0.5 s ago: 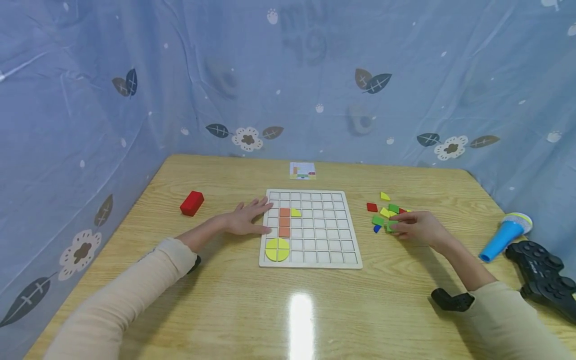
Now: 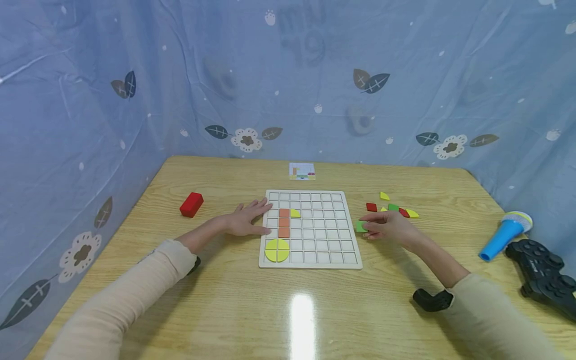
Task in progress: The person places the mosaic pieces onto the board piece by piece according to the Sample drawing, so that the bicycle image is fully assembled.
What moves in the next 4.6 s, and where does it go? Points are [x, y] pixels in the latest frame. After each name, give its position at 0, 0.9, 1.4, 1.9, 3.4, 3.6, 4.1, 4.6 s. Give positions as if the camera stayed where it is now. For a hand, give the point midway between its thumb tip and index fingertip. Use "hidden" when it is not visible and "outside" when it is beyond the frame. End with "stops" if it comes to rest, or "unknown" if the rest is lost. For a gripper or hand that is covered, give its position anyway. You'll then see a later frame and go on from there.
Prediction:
green square tile: [361, 227] [315, 240] [301, 243] [296, 244] stops
right hand: [366, 225] [319, 238] [303, 241] [299, 241] [387, 217] [389, 218] [382, 218] [374, 216]

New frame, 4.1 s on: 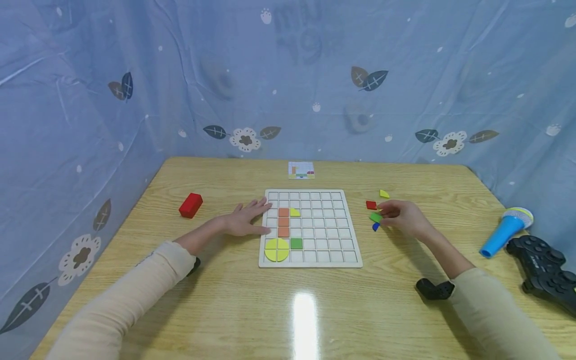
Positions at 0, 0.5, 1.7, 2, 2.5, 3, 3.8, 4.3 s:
green square tile: [375, 217] [371, 214] [364, 211] [351, 218] [330, 233] [316, 241] [310, 243] [309, 244]
right hand: [382, 216] [374, 214] [367, 210] [355, 216] [333, 231] [318, 238] [312, 239] [312, 236]

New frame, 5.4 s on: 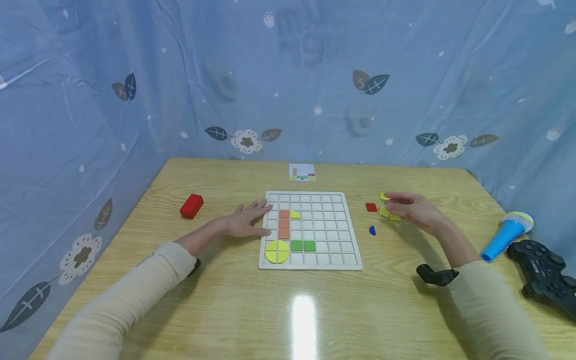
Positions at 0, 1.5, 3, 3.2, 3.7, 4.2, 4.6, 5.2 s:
green square tile: hidden [396, 209] [353, 228] [343, 234] [329, 244] [323, 246] stops
right hand: [389, 200] [394, 208] [356, 227] [348, 234] [333, 243] [326, 246] [325, 244] [357, 219]

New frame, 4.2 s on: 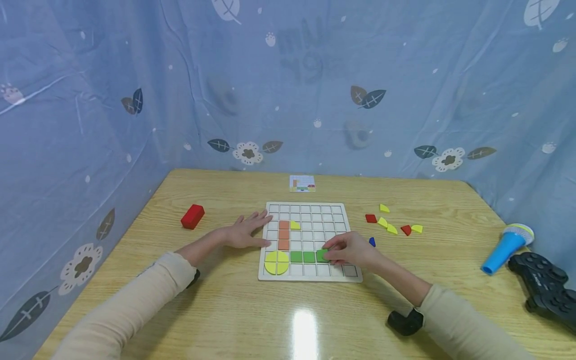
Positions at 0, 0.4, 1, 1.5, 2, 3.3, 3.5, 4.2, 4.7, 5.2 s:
blue semicircle tile: [373, 241] [373, 241] [373, 241] [373, 241] [372, 240] [360, 234] [351, 239] [326, 259] [314, 268] [309, 268]
right hand: [326, 255] [325, 253] [356, 229] [374, 227] [372, 237] [361, 238] [353, 244] [330, 260] [316, 270] [311, 270]

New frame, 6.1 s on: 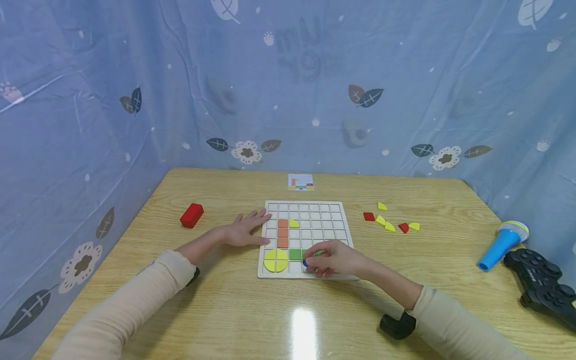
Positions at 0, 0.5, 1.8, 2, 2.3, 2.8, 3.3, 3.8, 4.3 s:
red quarter-circle tile: [403, 227] [403, 227] [403, 225] [403, 225] [402, 225] [401, 224] [398, 219] [378, 218] [353, 230]
right hand: [307, 262] [326, 257] [411, 221] [409, 221] [403, 222] [401, 222] [398, 223] [379, 221] [356, 227]

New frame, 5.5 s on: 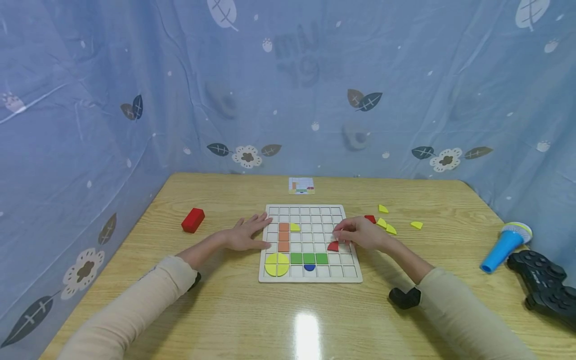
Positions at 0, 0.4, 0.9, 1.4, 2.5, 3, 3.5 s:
right hand: [336, 237] [334, 234] [330, 237] [329, 240] [378, 204] [372, 215] [370, 217]

